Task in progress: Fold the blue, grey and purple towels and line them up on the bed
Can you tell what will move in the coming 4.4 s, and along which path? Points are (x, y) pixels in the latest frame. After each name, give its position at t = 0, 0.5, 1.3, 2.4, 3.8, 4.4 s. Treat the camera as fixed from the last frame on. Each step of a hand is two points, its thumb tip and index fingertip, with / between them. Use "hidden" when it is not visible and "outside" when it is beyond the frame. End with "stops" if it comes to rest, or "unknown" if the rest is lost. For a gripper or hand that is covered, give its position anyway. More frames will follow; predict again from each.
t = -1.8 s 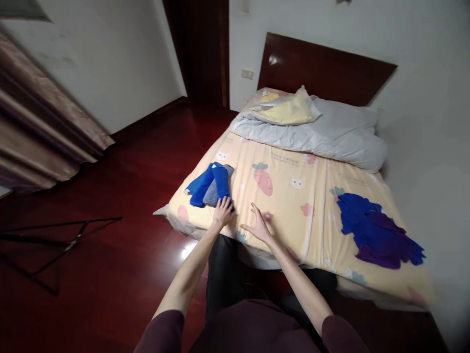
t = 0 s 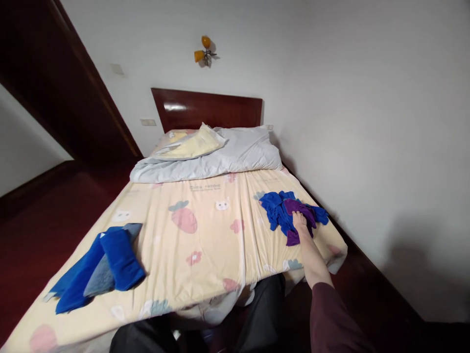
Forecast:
purple towel: (299, 218) (301, 220) (301, 215) (205, 253) (211, 256) (216, 252)
right hand: (296, 219)/(292, 214) (291, 212)/(292, 206) (313, 172)/(308, 166) (248, 195)/(241, 191) (316, 195)/(319, 193) (282, 196)/(284, 194)

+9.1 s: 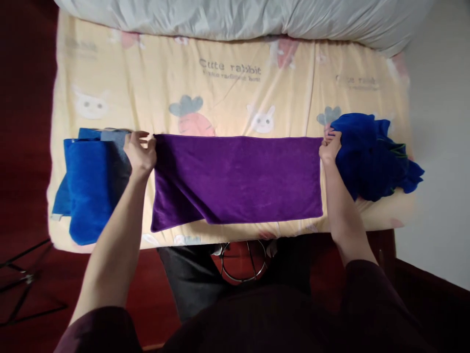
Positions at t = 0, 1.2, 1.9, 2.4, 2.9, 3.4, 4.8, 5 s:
left hand: (156, 141)/(147, 137) (151, 246)/(160, 236) (227, 209)/(225, 192) (189, 203)/(179, 188) (175, 204)/(162, 188) (176, 204)/(163, 188) (175, 203)/(164, 189) (181, 186)/(170, 172)
right hand: (323, 139)/(328, 134) (328, 231)/(318, 223) (232, 211)/(232, 195) (308, 203)/(313, 190) (267, 201)/(270, 184) (300, 170)/(304, 158) (310, 153)/(317, 144) (311, 152)/(318, 141)

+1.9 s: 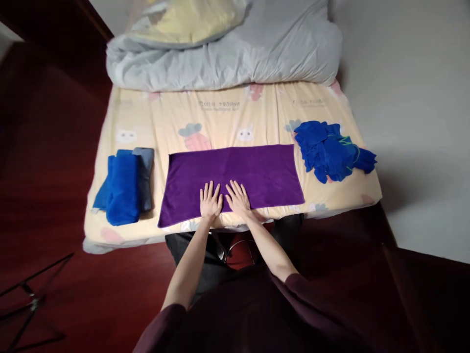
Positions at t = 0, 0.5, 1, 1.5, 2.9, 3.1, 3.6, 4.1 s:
left hand: (222, 197)/(220, 185) (193, 194)/(185, 183) (182, 196)/(173, 184) (183, 196)/(173, 184) (183, 195)/(174, 185) (187, 181)/(179, 172) (178, 154)/(177, 151) (175, 150)/(173, 149)
right hand: (226, 196)/(226, 185) (286, 187)/(289, 177) (253, 187)/(254, 175) (276, 163)/(279, 156) (283, 152)/(287, 145) stops

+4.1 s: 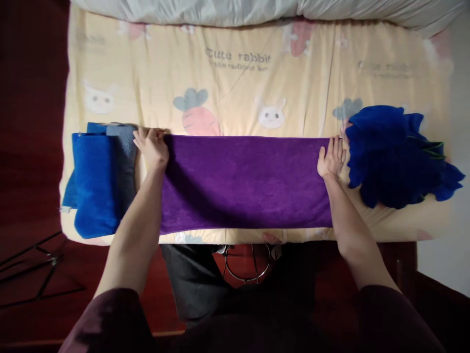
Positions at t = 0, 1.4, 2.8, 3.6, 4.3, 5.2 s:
left hand: (167, 134)/(165, 129) (196, 266)/(194, 246) (250, 230)/(252, 230) (247, 230)/(253, 226) (247, 235)/(254, 234) unknown
right hand: (323, 149)/(330, 137) (332, 243)/(331, 224) (249, 138)/(247, 138) (248, 133)/(247, 130) (249, 125)/(247, 123) unknown

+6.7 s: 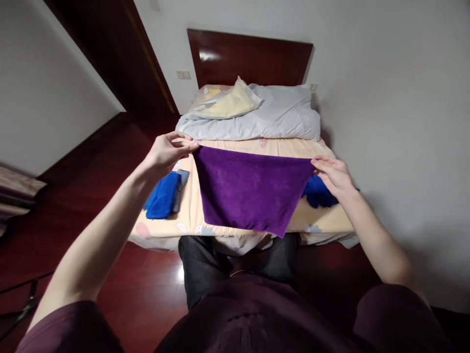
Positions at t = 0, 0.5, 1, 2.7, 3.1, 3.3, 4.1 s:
purple towel: (250, 188) (246, 152) (245, 195) (244, 207) (245, 203) stops
left hand: (201, 146)/(191, 142) (205, 144)/(198, 138) (218, 218)/(214, 214) unknown
right hand: (309, 163)/(314, 159) (288, 156)/(293, 151) (269, 215)/(275, 216) (262, 185)/(262, 186) (261, 181)/(260, 182) (252, 190)/(251, 184) (256, 198)/(257, 189)

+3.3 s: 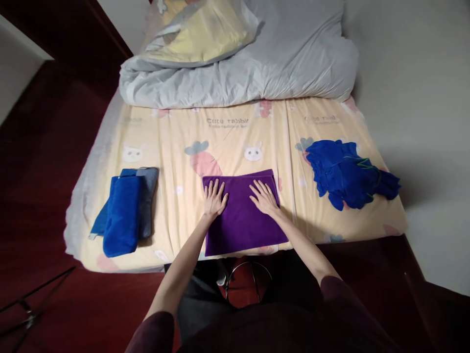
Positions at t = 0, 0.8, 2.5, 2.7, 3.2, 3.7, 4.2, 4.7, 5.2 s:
purple towel: (242, 213) (242, 213) (240, 226) (239, 224) (238, 219) (242, 221) (241, 223) (240, 219) (241, 228)
left hand: (226, 192)/(223, 180) (233, 211)/(231, 198) (205, 257)/(204, 249) (205, 253)/(206, 245) (206, 246)/(206, 243) (204, 243)/(203, 242) (203, 246)/(204, 243) (204, 244)/(204, 242) (216, 258)/(215, 244)
right hand: (252, 192)/(251, 182) (259, 205)/(260, 192) (287, 248)/(286, 241) (282, 246)/(282, 235) (280, 233)/(282, 230) (282, 235)/(282, 231) (283, 234)/(283, 237) (281, 228)/(280, 231) (277, 242)/(273, 231)

